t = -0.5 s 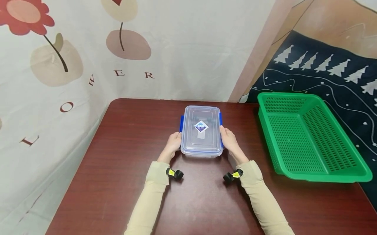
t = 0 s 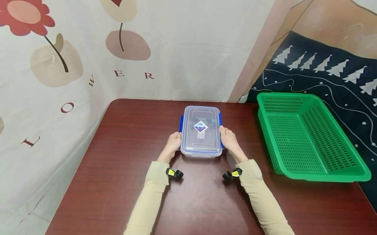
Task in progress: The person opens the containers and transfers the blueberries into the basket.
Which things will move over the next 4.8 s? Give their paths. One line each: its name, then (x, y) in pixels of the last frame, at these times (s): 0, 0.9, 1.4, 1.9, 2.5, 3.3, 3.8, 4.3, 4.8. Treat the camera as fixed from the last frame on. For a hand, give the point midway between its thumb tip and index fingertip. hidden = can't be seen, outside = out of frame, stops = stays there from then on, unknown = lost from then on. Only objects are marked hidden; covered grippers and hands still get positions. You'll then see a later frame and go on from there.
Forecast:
clear plastic lid with diamond sticker: (201, 130) (201, 130) (202, 130) (202, 129) (192, 126) (160, 131) (148, 141) (151, 147) (151, 149)
left hand: (177, 136) (175, 132) (180, 132) (179, 130) (169, 128) (135, 134) (123, 143) (126, 149) (129, 151)
right hand: (215, 128) (219, 132) (215, 133) (215, 132) (206, 129) (174, 136) (159, 150) (157, 161) (161, 158)

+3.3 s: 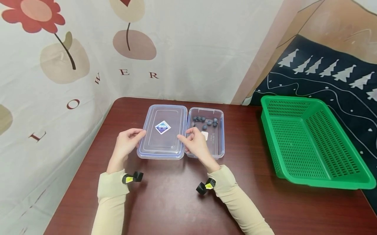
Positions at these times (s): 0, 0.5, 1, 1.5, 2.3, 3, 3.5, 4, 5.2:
clear plastic lid with diamond sticker: (163, 131) (151, 140) (153, 146) stops
left hand: (138, 132) (126, 141) (129, 147) (132, 149) (131, 150) (149, 134) (171, 128) (182, 126) (183, 129)
right hand: (176, 135) (162, 149) (159, 160) (163, 157) (164, 159) (181, 128) (186, 116) (188, 118) (188, 127)

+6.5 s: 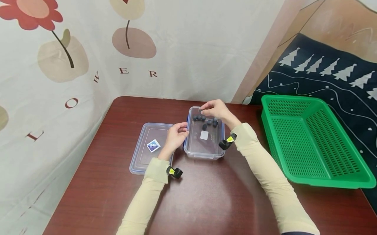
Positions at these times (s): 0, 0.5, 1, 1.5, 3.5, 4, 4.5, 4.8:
blueberry: (200, 110) (216, 104) (240, 99) (263, 100) (275, 116) stops
right hand: (196, 111) (212, 104) (236, 98) (258, 99) unknown

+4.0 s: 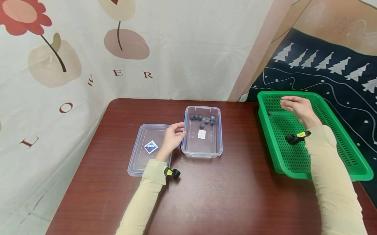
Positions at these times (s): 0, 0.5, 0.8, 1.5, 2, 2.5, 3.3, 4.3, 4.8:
right hand: (278, 100) (264, 91) (250, 90) (216, 96) (201, 104) (194, 111) (192, 115) (193, 120) (192, 123)

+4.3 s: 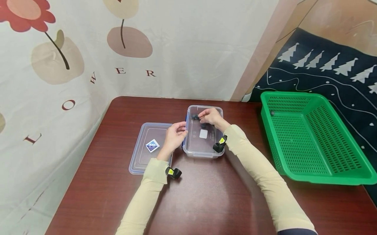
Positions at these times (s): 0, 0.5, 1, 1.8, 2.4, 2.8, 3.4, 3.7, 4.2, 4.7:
blueberry: (203, 125) (203, 125) (201, 124) (199, 120) (208, 107) (223, 97) (250, 92) (264, 92) (290, 96) (297, 104)
right hand: (195, 119) (194, 123) (195, 124) (193, 121) (203, 107) (218, 96) (244, 91) (259, 91) (285, 95) (292, 102)

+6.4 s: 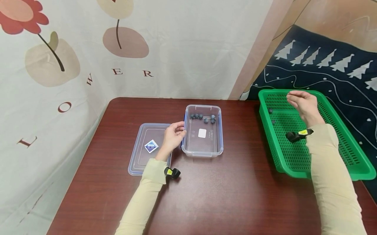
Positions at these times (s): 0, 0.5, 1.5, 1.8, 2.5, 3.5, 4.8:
right hand: (283, 94) (270, 87) (226, 88) (216, 92) (199, 102) (196, 112) (198, 118)

